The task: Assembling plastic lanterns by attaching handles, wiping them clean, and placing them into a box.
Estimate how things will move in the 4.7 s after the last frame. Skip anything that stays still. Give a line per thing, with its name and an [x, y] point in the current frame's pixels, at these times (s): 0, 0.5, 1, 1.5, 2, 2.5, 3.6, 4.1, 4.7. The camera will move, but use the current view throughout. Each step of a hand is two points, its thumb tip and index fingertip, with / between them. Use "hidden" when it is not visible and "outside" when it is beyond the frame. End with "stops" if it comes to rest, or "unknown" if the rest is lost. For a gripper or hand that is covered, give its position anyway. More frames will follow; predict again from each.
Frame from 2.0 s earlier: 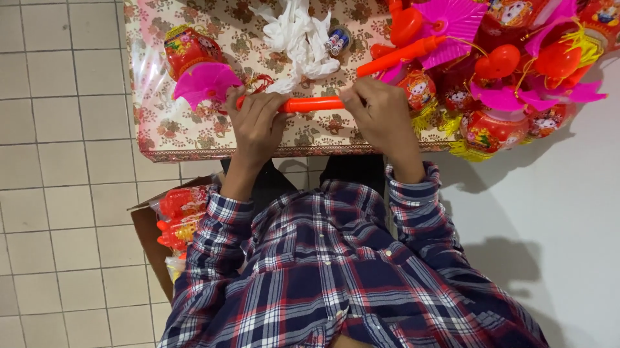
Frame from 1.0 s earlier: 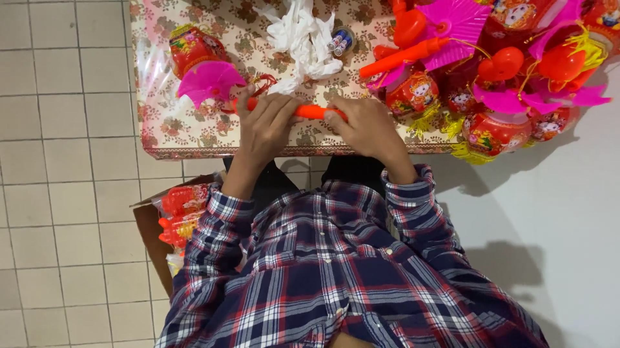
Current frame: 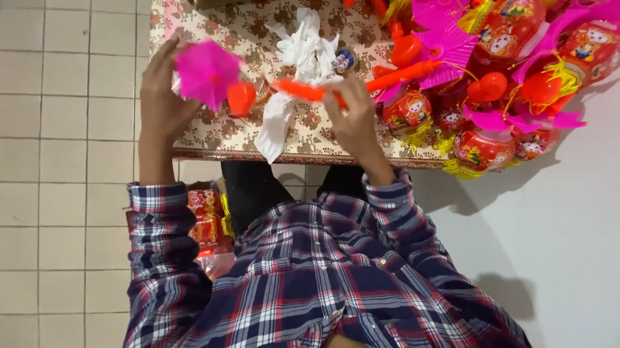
red lantern with pink roof: [205, 77] [187, 95] [192, 100] [203, 103] [223, 105] [232, 106] [265, 107] [256, 110] [259, 115]
red plastic lantern handle: [308, 92] [234, 59] [239, 70] [239, 76] [255, 82] [262, 87] hidden [315, 103] [274, 87]
white wiping cloth: [305, 63] [305, 63] [292, 87] [304, 90] [299, 92] [301, 94] [279, 98] [276, 106] [306, 96]
left hand: [211, 90]/[185, 45] [160, 90]/[181, 74] [164, 98]/[173, 83] [175, 90]/[168, 86] [196, 98]/[215, 100] [209, 100]/[230, 96] [255, 116]/[262, 101] [247, 104]/[263, 104] [234, 107]/[255, 95]
right hand: [328, 94]/[321, 91] [250, 79]/[250, 58] [270, 106]/[268, 85] [267, 117]/[281, 93] [305, 100]/[304, 81] [301, 94]/[310, 83] [276, 102]/[279, 87] [279, 107]/[275, 92] [313, 93]/[316, 90]

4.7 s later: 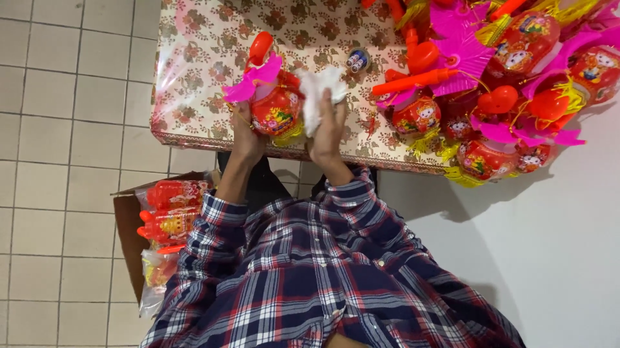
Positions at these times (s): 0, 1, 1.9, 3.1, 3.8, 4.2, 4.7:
red lantern with pink roof: [272, 106] [287, 103] [294, 99] [295, 103] [290, 98] [289, 99] [287, 92]
red plastic lantern handle: [289, 79] [349, 114] [357, 108] [359, 88] [361, 97] [353, 101] [347, 95]
white wiping cloth: [320, 92] [319, 97] [322, 97] [329, 101] [318, 106] stops
left hand: [247, 96]/[267, 86] [279, 120]/[279, 81] [279, 108]/[289, 88] [292, 125]/[287, 83] [285, 113]/[285, 77] [268, 106]/[278, 88] [267, 107]/[272, 87]
right hand: [328, 90]/[328, 86] [318, 96]/[316, 80] [322, 81]/[325, 67] [327, 94]/[319, 75] [318, 107]/[319, 83] [323, 100]/[318, 86] [304, 101]/[313, 80]

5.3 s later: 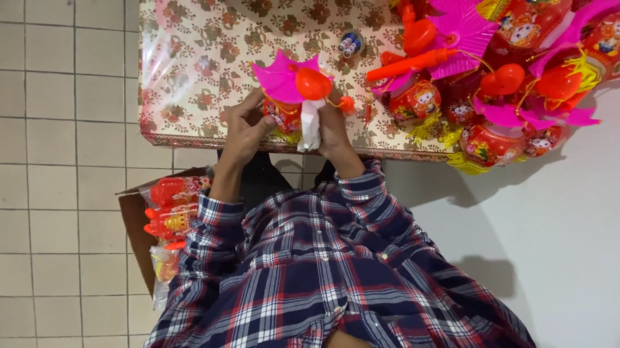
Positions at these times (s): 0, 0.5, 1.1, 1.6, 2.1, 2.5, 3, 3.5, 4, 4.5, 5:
red lantern with pink roof: [286, 102] [262, 84] [276, 85] [280, 85] [279, 86] [281, 95] [281, 95] [282, 90] [280, 90] [284, 88] [228, 79]
red plastic lantern handle: [347, 104] [322, 98] hidden hidden hidden [333, 162] [333, 162] [333, 162] [333, 162] [333, 162] [291, 83]
white wiping cloth: [310, 121] [297, 111] [320, 82] [313, 122] [295, 84] [298, 86] [309, 89] [325, 71] [323, 51] [322, 67] [306, 12]
left hand: [279, 118]/[276, 77] [247, 99]/[249, 66] [286, 110]/[262, 78] [290, 108]/[260, 71] [290, 112]/[271, 83] [287, 114]/[273, 85] [283, 114]/[271, 86] [279, 114]/[268, 80] [275, 115]/[265, 78] [277, 110]/[263, 77] [210, 102]/[197, 57]
right hand: [317, 99]/[319, 84] [293, 112]/[297, 89] [307, 92]/[320, 74] [307, 104]/[300, 82] [291, 100]/[292, 97] [313, 100]/[291, 87] [295, 64]/[295, 59] [317, 38]/[317, 23] [315, 28]/[315, 22] [307, 51]/[309, 47] outside

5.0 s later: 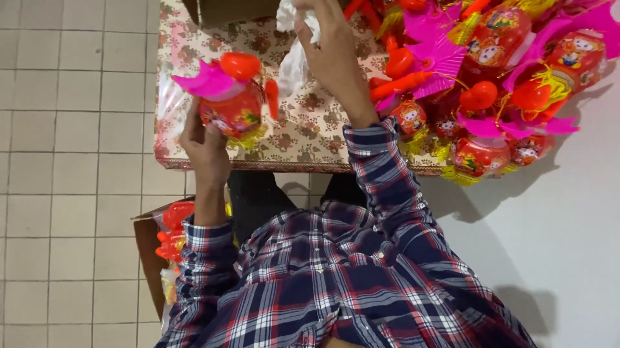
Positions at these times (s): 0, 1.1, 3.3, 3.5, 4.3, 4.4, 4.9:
red lantern with pink roof: [231, 104] [274, 100] hidden hidden hidden hidden hidden
red plastic lantern handle: [272, 99] [339, 96] hidden hidden hidden hidden hidden
white wiping cloth: [296, 46] [319, 45] [319, 45] [319, 45] [289, 57] [286, 56] [298, 37]
left hand: [215, 124]/[205, 88] [254, 123]/[242, 92] unknown
right hand: [299, 22]/[298, 3] [315, 114]/[325, 81] unknown

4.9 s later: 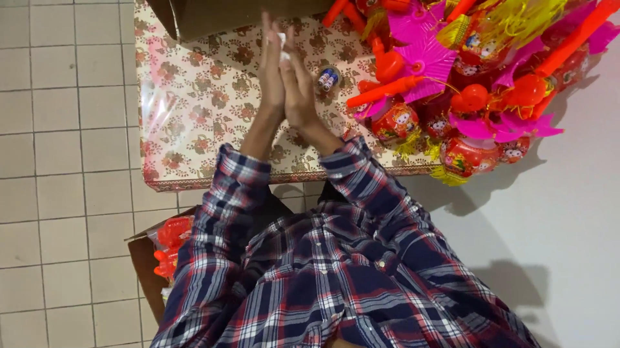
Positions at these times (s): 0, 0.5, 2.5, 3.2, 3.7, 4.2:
white wiping cloth: [284, 46] [293, 91] [276, 100] stops
empty brown cardboard box: [228, 15] [228, 15] [156, 92] [81, 197] hidden hidden
left hand: [272, 35]/[262, 12] [297, 101]/[310, 99] outside [16, 269]/outside unknown
right hand: [284, 62]/[275, 37] [305, 64]/[296, 36] [348, 17]/outside [256, 13]/[258, 5] unknown

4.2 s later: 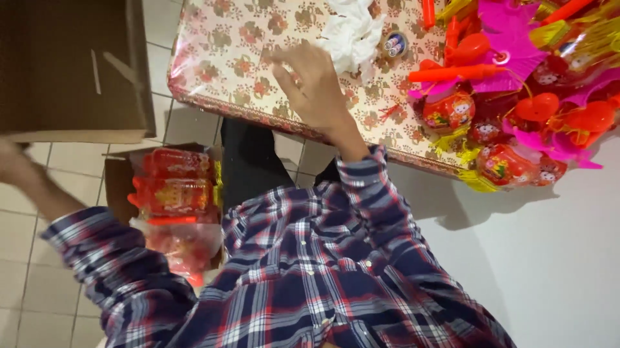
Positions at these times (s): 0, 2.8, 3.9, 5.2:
red lantern with pink roof: hidden hidden outside [353, 46]
right hand: [274, 67]/[267, 59] [493, 133]/[514, 121] [495, 132]/[523, 151] [399, 54]/[396, 28]

